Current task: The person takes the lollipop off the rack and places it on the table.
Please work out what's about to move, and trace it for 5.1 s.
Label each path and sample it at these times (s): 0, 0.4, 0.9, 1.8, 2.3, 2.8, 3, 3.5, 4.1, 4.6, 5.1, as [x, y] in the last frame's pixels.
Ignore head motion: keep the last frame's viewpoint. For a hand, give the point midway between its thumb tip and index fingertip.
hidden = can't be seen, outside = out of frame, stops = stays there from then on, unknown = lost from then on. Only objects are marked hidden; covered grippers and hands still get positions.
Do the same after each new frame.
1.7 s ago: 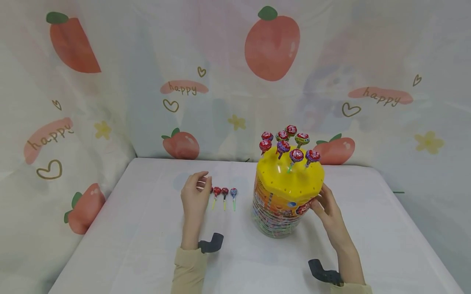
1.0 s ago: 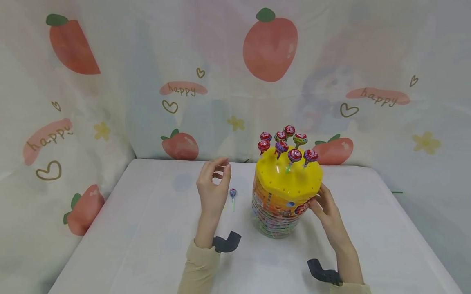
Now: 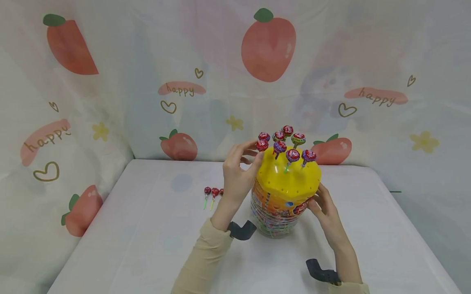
red lollipop with yellow stick: [262, 146] [262, 145] [262, 141] [230, 169] [219, 174] [205, 177] [200, 180] [198, 185] stops
left hand: [268, 148] [270, 147] [270, 143] [239, 169] [228, 173] [215, 177] [210, 179] [208, 184] stops

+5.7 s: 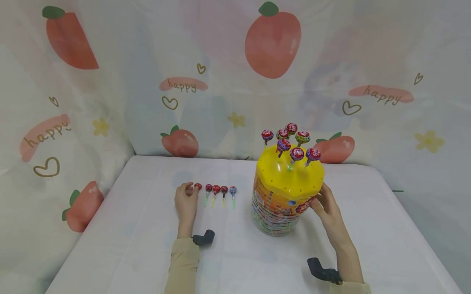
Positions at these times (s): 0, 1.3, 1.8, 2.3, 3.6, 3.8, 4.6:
purple lollipop with yellow stick: [283, 145] [283, 145] [283, 145] [283, 145] [265, 154] [254, 158] [228, 169]
left hand: [204, 184] [251, 168] [273, 156] [290, 147] [273, 154] [263, 159] [237, 170]

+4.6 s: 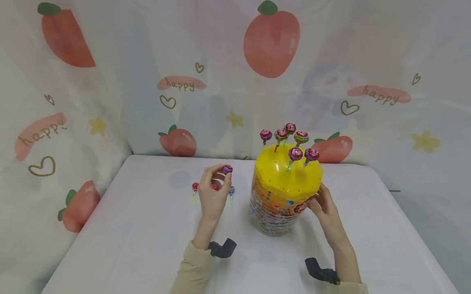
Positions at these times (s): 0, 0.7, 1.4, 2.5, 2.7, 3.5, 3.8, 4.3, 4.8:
purple lollipop with yellow stick: [227, 169] [197, 172] [187, 181] [188, 185] [188, 185] hidden hidden [189, 187] [189, 187]
left hand: [235, 170] [206, 172] [196, 181] [196, 184] [195, 184] [203, 174] [214, 169] [239, 166] [275, 161]

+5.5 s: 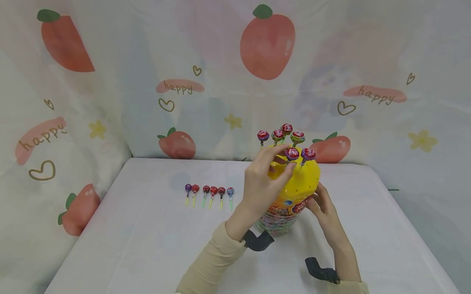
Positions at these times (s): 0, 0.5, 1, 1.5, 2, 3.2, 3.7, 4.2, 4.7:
purple lollipop with green stick: [292, 154] [292, 153] [275, 154] [256, 173] [245, 189] [229, 207] [228, 211] stops
left hand: [300, 156] [300, 154] [285, 155] [266, 173] [256, 189] [239, 208] stops

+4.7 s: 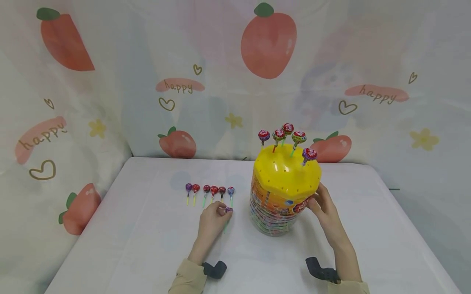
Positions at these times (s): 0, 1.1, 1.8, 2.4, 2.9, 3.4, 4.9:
purple lollipop with yellow stick: [309, 154] [309, 154] [309, 154] [309, 154] [309, 154] [309, 154] [249, 192]
left hand: [237, 209] [257, 200] [283, 180] [302, 163] [315, 156] [318, 155] [259, 192]

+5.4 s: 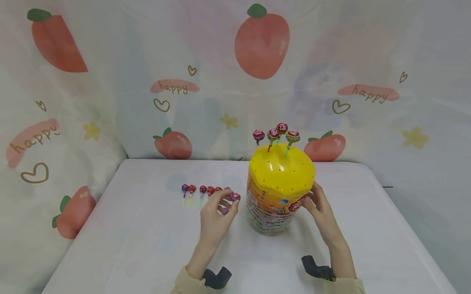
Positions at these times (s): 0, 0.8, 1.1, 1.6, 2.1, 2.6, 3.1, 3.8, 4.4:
purple lollipop with yellow stick: [235, 197] [210, 199] [213, 204] [215, 208] [216, 210] [218, 212] [218, 212] hidden hidden
left hand: [244, 197] [221, 199] [223, 204] [225, 208] [225, 209] [221, 207] [227, 201] [246, 175] [253, 151]

